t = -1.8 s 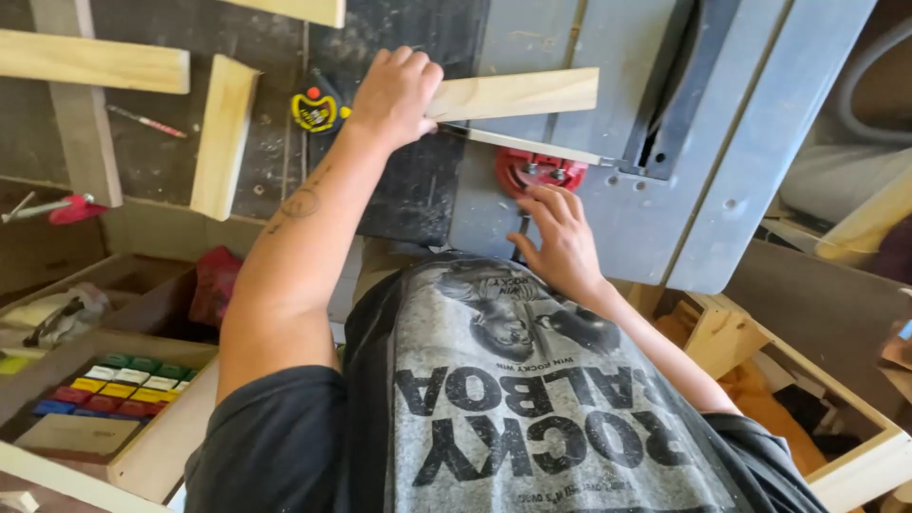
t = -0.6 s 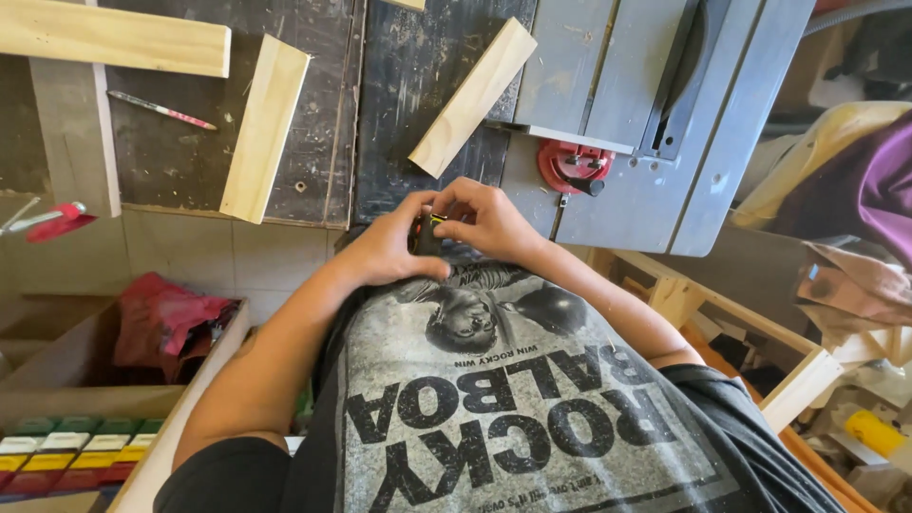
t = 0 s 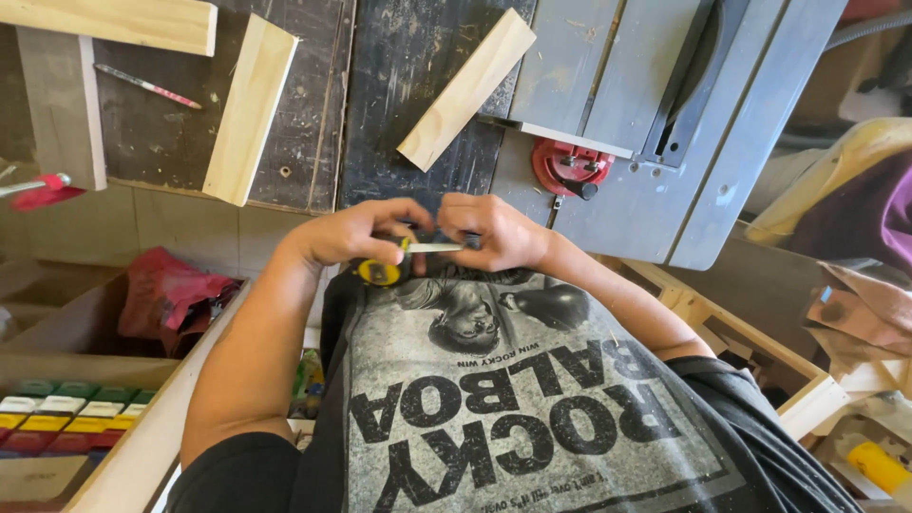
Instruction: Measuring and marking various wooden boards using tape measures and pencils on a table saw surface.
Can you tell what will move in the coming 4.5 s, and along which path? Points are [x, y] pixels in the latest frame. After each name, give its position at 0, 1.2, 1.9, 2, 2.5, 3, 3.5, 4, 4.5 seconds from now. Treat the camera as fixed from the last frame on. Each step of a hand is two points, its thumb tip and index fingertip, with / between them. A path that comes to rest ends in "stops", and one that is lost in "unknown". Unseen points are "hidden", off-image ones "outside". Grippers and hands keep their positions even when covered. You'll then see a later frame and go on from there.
yellow and black tape measure: [382, 265] [406, 199] [415, 197] [407, 207] [394, 213] [394, 215] [372, 203] [334, 194] [328, 181]
left hand: [402, 267]/[434, 233] [423, 162]/[435, 178] [426, 158]/[431, 176] [422, 171]/[428, 184] [398, 178]/[407, 191] [401, 180]/[410, 191] [370, 166]/[386, 174] [330, 158]/[346, 163] [330, 145]/[347, 152]
right hand: [437, 255]/[466, 244] [451, 203]/[443, 144] [457, 198]/[441, 146] [457, 197]/[442, 145] [457, 197]/[442, 145] [456, 198]/[442, 146] [444, 191]/[441, 146] [436, 172]/[430, 120] [426, 185]/[430, 136]

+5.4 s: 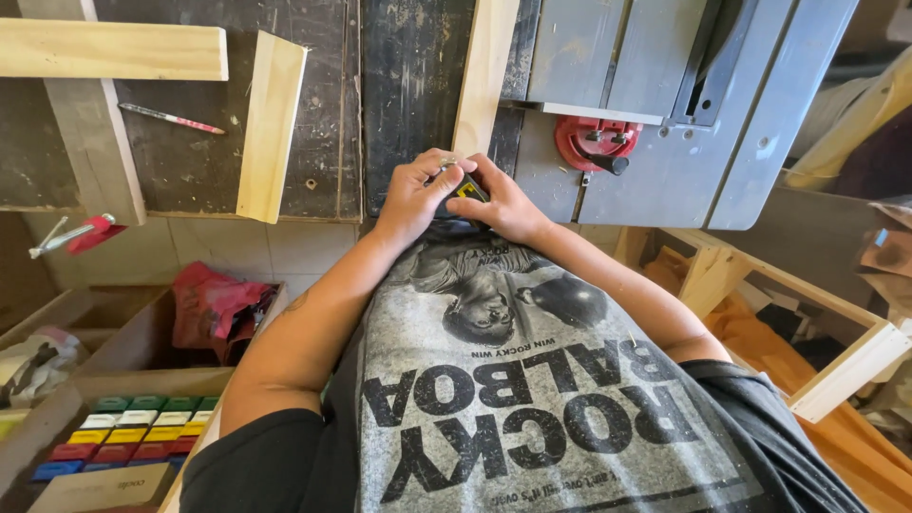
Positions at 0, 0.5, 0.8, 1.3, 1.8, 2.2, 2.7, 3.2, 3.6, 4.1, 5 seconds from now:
short pine board with angled end: [486, 71] [486, 71] [486, 71] [481, 82] [479, 101] [483, 101] [471, 136] [481, 139] [468, 138] [470, 140] [462, 140]
yellow and black tape measure: [466, 191] [462, 192] [431, 199] [452, 198] [512, 215] [527, 213] [555, 226] [554, 208] [541, 205] stops
red and white pencil: [171, 118] [171, 118] [171, 118] [178, 118] [200, 132] hidden hidden hidden [374, 69] [429, 103] [517, 156]
left hand: [466, 170]/[470, 177] [443, 163]/[454, 145] [414, 172]/[427, 163] [214, 113]/[198, 122] [220, 123]/[207, 133] [438, 120]/[463, 62] [513, 215]/[506, 176] [456, 156]/[443, 151] [411, 94]/[393, 88] [410, 57]/[418, 88] [534, 173]/[532, 170]
right hand: [450, 208]/[459, 178] [443, 170]/[432, 169] [413, 171]/[404, 167] [447, 183]/[440, 189] [508, 206]/[502, 211] [520, 204]/[514, 207] [544, 220]/[539, 221] [540, 197]/[544, 205] [540, 185]/[531, 195] [541, 187]/[536, 201] [533, 190]/[527, 195]

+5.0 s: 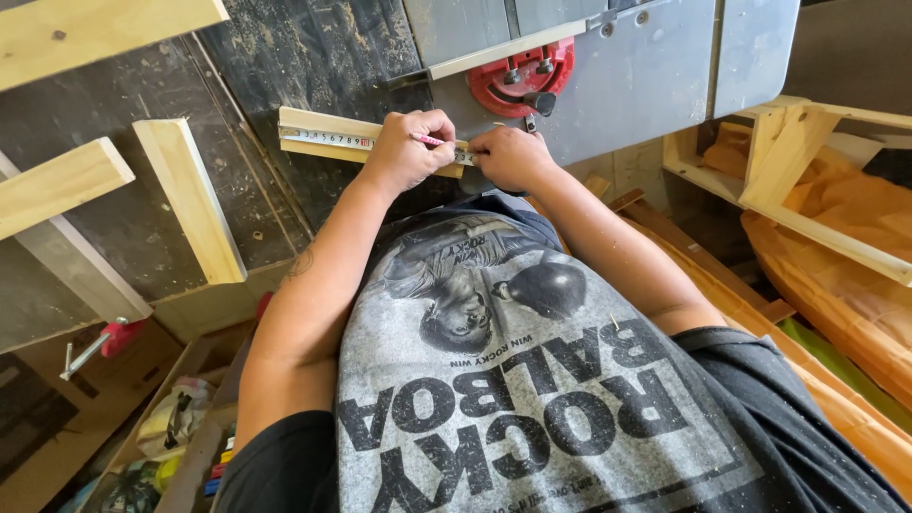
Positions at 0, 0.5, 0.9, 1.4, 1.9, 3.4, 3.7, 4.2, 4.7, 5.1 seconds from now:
short pine board with angled end: [370, 143] [370, 143] [370, 143] [370, 143] [356, 143] [535, 52] [532, 33] [530, 10] [526, 3] outside
yellow and black tape measure: [482, 171] [482, 171] [482, 172] [415, 168] [261, 61] [242, 48] stops
red and white pencil: [425, 138] [424, 139] [420, 137] [123, 186] [173, 225] stops
red miter gauge with metal fence: [519, 77] [519, 77] [519, 77] hidden hidden [537, 115] [536, 94] [539, 79] [534, 72] [528, 66]
left hand: [455, 146]/[451, 145] [455, 146]/[451, 144] [455, 142]/[449, 141] [131, 190]/[134, 211] [354, 212]/[351, 190] [537, 115]/[537, 30] [525, 92]/[535, 12] [535, 61]/outside [533, 53]/outside [535, 46]/outside
right hand: [474, 158]/[473, 163] [473, 157]/[471, 162] [472, 156]/[475, 163] [394, 156]/[396, 179] [263, 9]/[271, 24] [541, 143]/[552, 120] [540, 125]/[550, 98] [534, 111]/[553, 76] [533, 106]/[555, 66] [519, 106]/[542, 62]

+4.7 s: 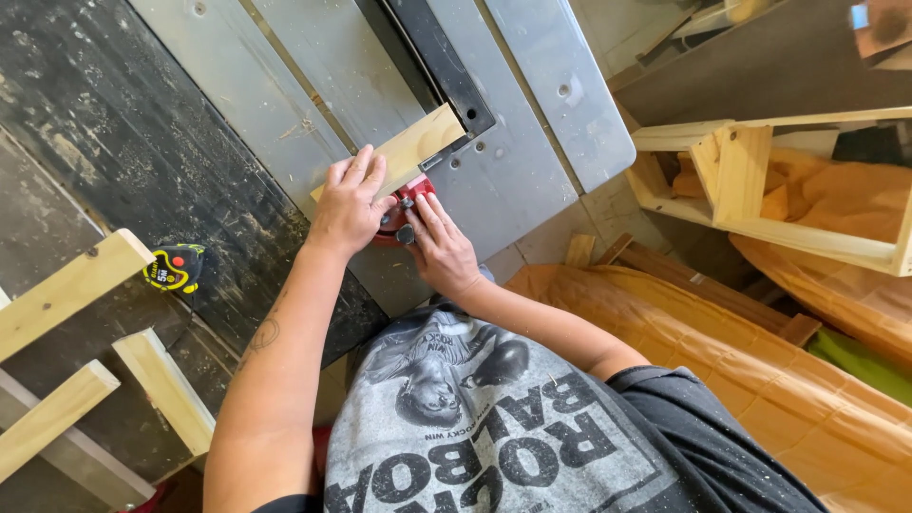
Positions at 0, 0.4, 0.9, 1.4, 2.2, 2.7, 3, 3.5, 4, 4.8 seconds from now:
short pine board with angled end: [392, 160] [392, 152] [387, 144] [386, 140] [380, 128] [374, 124] [365, 110] [381, 141] [378, 133] [363, 111]
red miter gauge with metal fence: [402, 212] [399, 210] [392, 204] [388, 199] [383, 190] [379, 183] [371, 172] [386, 197] [384, 190] [369, 170]
left hand: [396, 199]/[381, 159] [396, 194]/[381, 155] [390, 182]/[376, 147] [387, 176]/[372, 141] [380, 166]/[366, 132] [375, 160]/[360, 124] [367, 150]/[351, 113] [386, 177]/[370, 140] [382, 172]/[368, 135] [368, 151]/[351, 112]
right hand: [403, 240]/[404, 210] [403, 238]/[402, 205] [401, 230]/[398, 198] [398, 226]/[395, 192] [392, 218]/[390, 183] [390, 212]/[388, 177] [381, 202]/[378, 164] [395, 222]/[393, 191] [390, 217]/[388, 183] [378, 200]/[375, 164]

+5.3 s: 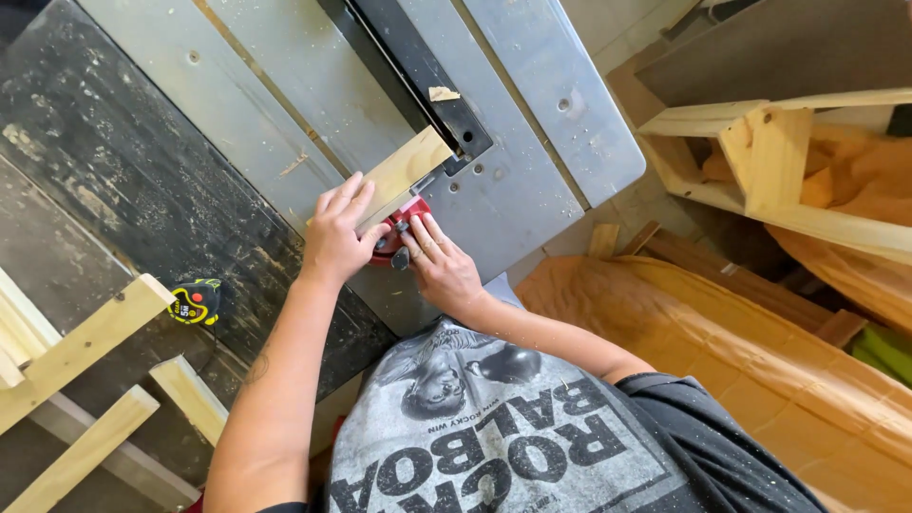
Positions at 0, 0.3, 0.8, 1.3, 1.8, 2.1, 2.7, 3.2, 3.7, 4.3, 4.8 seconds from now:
short pine board with angled end: [383, 185] [382, 186] [380, 189] [377, 183] [372, 176] [371, 172] [366, 166] [361, 161] [361, 164] [367, 167] [361, 161]
red miter gauge with metal fence: [398, 235] [397, 237] [393, 238] [391, 234] [387, 228] [384, 224] [380, 219] stops
left hand: [390, 227]/[370, 184] [387, 232]/[370, 187] [388, 230]/[372, 189] [385, 223]/[370, 182] [381, 217]/[366, 175] [377, 212]/[365, 173] [375, 207]/[360, 167] [370, 201]/[355, 161] [372, 206]/[356, 164] [377, 207]/[362, 166] [372, 201]/[358, 161]
right hand: [409, 259]/[402, 231] [407, 261]/[401, 234] [406, 262]/[399, 235] [404, 258]/[395, 232] [400, 254]/[391, 227] [397, 251]/[388, 223] [392, 245]/[384, 217] stops

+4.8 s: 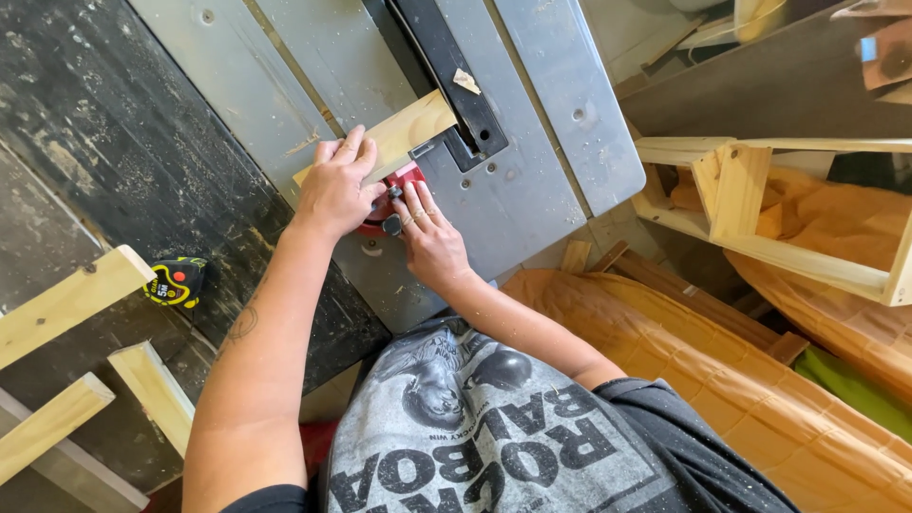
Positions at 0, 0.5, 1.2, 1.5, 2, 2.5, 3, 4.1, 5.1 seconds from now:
short pine board with angled end: [376, 144] [374, 142] [380, 150] [375, 144] [381, 184] [322, 198] [258, 264] [202, 415] [182, 410]
red miter gauge with metal fence: [388, 201] [385, 198] [391, 206] [386, 200] [397, 225] [411, 240] [407, 229] stops
short pine board with beveled edge: [152, 400] [152, 400] [152, 400] [152, 400] [152, 400] [152, 400] [152, 400] [160, 403] [183, 395]
left hand: [383, 186]/[372, 144] [380, 186]/[367, 140] [386, 192]/[376, 150] [382, 186]/[371, 142] [390, 217]/[353, 163] [310, 204]/[303, 207] [280, 299]/[270, 294] [211, 423]/[154, 448] [248, 449]/[179, 451]
right hand: [398, 229]/[394, 198] [396, 229]/[390, 197] [396, 235]/[394, 204] [391, 230]/[390, 198] [410, 255]/[408, 225] [429, 284]/[427, 258] [373, 322]/[352, 302] [246, 418]/[241, 408] [241, 392]/[165, 432]

